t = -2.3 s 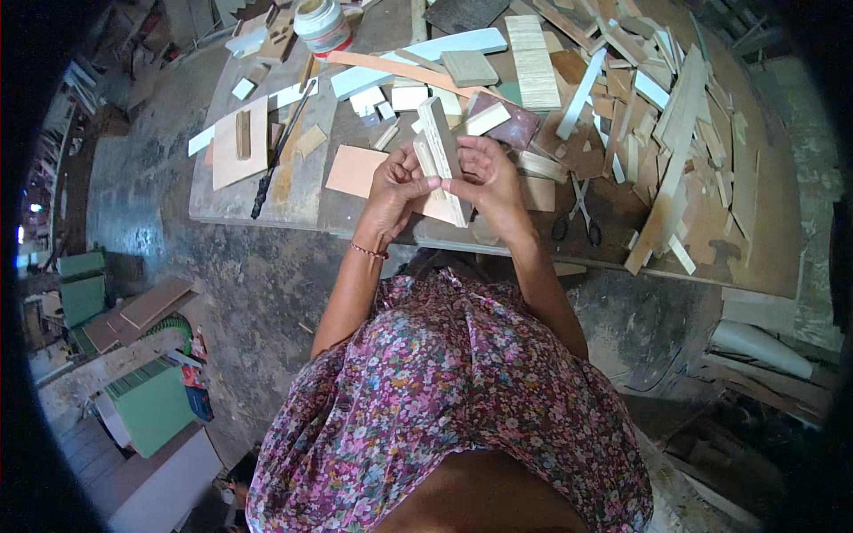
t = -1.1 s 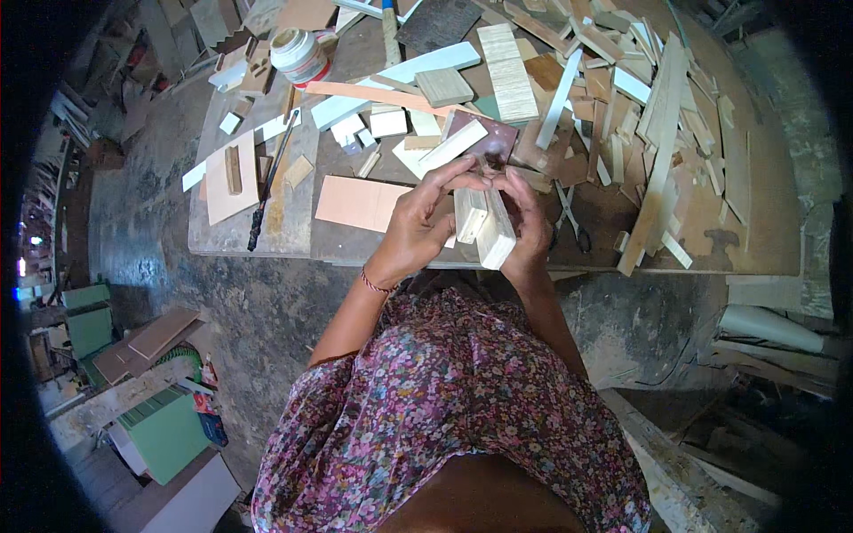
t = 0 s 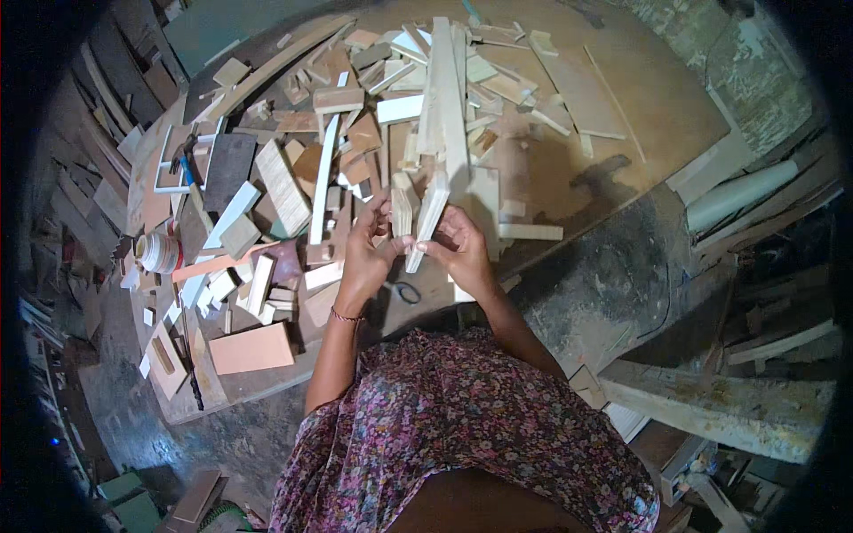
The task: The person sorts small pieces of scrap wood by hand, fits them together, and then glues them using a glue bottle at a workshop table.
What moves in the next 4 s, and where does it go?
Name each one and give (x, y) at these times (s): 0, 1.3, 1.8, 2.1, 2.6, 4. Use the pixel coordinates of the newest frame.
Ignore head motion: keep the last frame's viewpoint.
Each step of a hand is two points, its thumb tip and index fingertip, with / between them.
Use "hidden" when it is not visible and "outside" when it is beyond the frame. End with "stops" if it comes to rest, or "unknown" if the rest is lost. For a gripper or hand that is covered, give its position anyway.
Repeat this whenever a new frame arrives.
short plywood block: (401, 213) (405, 139) (391, 137) (385, 117) (373, 133) (441, 117)
long pale wood block: (429, 217) (430, 148) (415, 149) (410, 127) (400, 143) (462, 133)
long plank with orange-stained end: (450, 113) (443, 111) (452, 126) (467, 119) (500, 121) (515, 103)
medium pale wooden slat: (432, 107) (432, 107) (432, 107) (427, 62) (448, 64) (485, 39)
left hand: (410, 240)/(389, 195) (434, 140)/(419, 134) (412, 143)/(403, 140) (407, 123)/(398, 118) (397, 136)/(387, 134) (467, 124)/(452, 119)
right hand: (419, 246)/(430, 207) (432, 115)/(447, 106) (431, 113)/(435, 108) (438, 95)/(439, 92) (494, 83)/(492, 83) (529, 76)/(532, 80)

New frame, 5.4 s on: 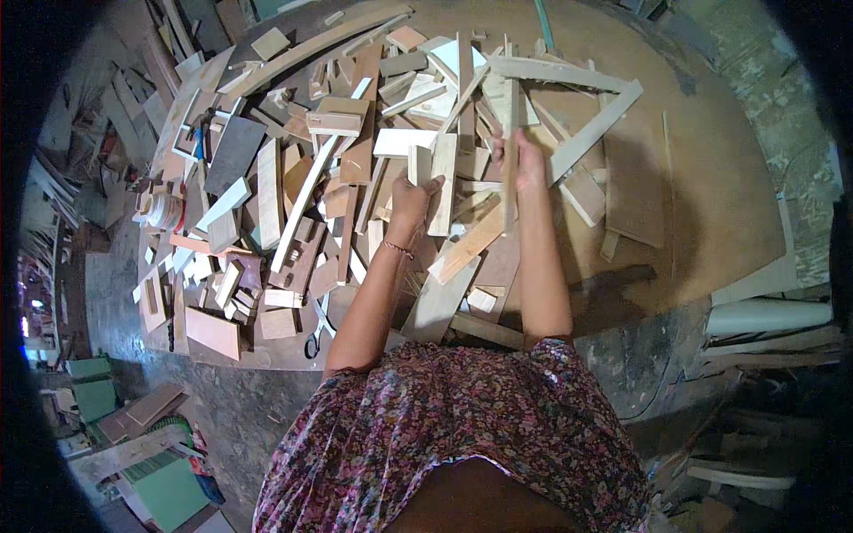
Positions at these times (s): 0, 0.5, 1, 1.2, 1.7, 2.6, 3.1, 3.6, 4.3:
short plywood block: (420, 167) (426, 167) (413, 168) (434, 171) (430, 173) (412, 176) (379, 175) (391, 182) (422, 161)
long pale wood block: (443, 184) (448, 187) (435, 185) (455, 191) (451, 193) (436, 191) (406, 183) (414, 199) (445, 176)
narrow rough wood strip: (510, 153) (538, 167) (574, 183) (563, 157) (550, 150) (550, 150) (550, 150) (550, 150) hidden
flat brown wood strip: (500, 133) (500, 133) (500, 133) (500, 133) (496, 130) (490, 163) (480, 169) (446, 176) (467, 130)
left hand: (441, 179)/(432, 168) (448, 183)/(438, 170) (436, 181)/(427, 169) (453, 188)/(447, 177) (450, 189)/(444, 179) (436, 186)/(428, 176) (404, 182)/(397, 172) (413, 193)/(405, 180) (434, 174)/(416, 163)
right hand: (514, 130)/(498, 127) (549, 132)/(525, 132) (572, 159)/(563, 163) (551, 166)/(565, 163) (513, 142)/(513, 139) (492, 183)/(498, 174) (483, 181)/(487, 176) (444, 147)/(463, 145) (467, 128)/(486, 117)

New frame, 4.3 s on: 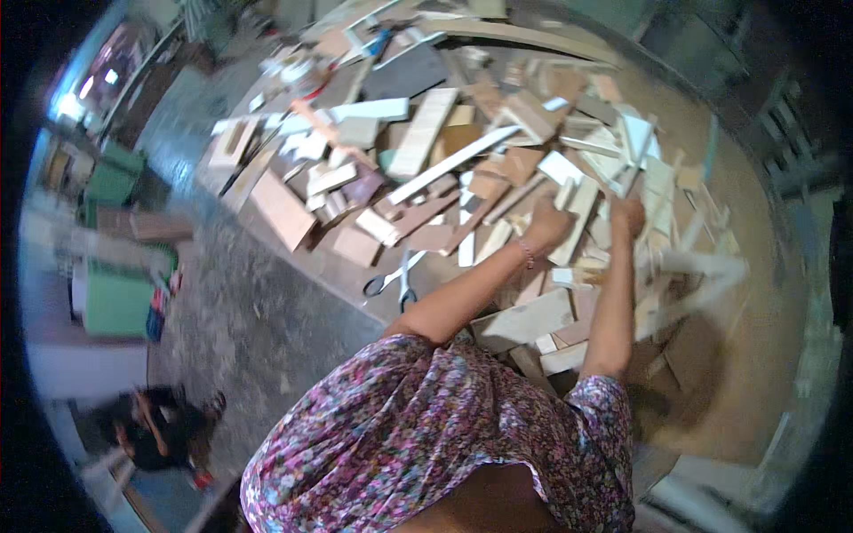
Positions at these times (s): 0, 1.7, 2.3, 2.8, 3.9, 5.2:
short plywood block: (564, 196) (228, 175) (270, 168) (280, 174) (282, 166) (253, 175)
long pale wood block: (574, 220) (242, 181) (281, 179) (289, 188) (292, 180) (266, 183)
flat brown wood strip: (610, 195) (258, 154) stops
thin wooden stick: hidden (319, 126) (319, 126) (319, 126) (329, 95) (262, 153)
left hand: (568, 213)/(556, 193) (238, 178)/(238, 174) (277, 177)/(281, 168) (286, 185)/(290, 177) (288, 178)/(293, 169) (261, 181)/(264, 173)
right hand: (607, 191)/(625, 191) (257, 175)/(258, 175) (281, 169)/(290, 165) (318, 158)/(329, 153) (334, 90)/(341, 89) (274, 157)/(284, 158)

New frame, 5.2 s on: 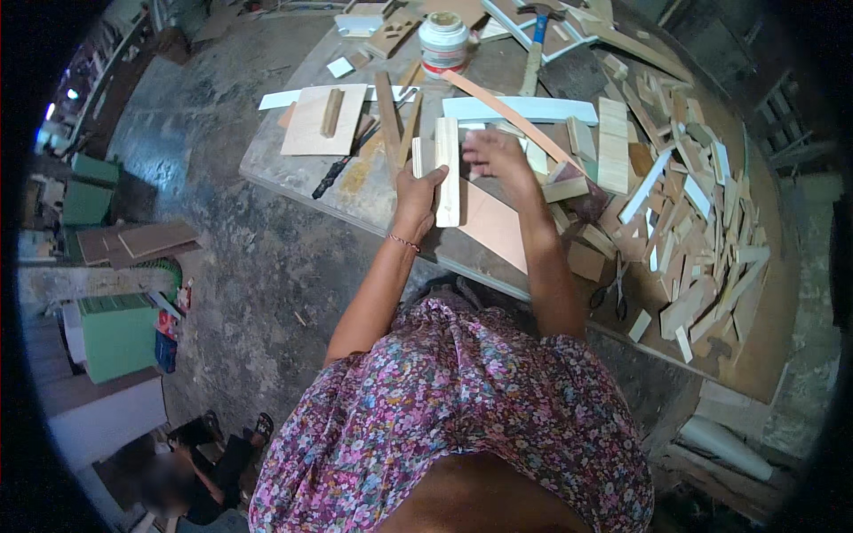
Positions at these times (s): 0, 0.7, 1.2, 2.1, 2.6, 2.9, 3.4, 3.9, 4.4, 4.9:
short plywood block: (422, 157) (473, 164) (467, 162) (445, 164) (353, 147) (296, 123) (322, 115) (325, 111) (322, 103) (403, 110)
long pale wood block: (448, 171) (497, 182) (497, 179) (480, 179) (371, 146) (305, 123) (327, 119) (331, 118) (330, 114) (444, 104)
small tan wood block: (331, 112) (331, 112) (331, 112) (331, 112) (331, 112) (331, 112) (339, 108) (343, 107) (345, 99) (462, 102)
left hand: (446, 169)/(439, 157) (492, 178)/(489, 170) (481, 182)/(476, 170) (469, 182)/(461, 170) (369, 150)/(365, 143) (307, 128)/(300, 122) (331, 122)/(328, 118) (335, 122)/(333, 118) (334, 110)/(335, 109) (406, 103)/(418, 113)
right hand: (470, 138)/(469, 140) (500, 177)/(501, 173) (498, 176)/(502, 171) (485, 175)/(488, 165) (377, 149)/(379, 137) (339, 129)/(348, 119) (340, 126)/(350, 118) (340, 129)/(350, 123) (337, 118)/(357, 112) (450, 122)/(477, 113)

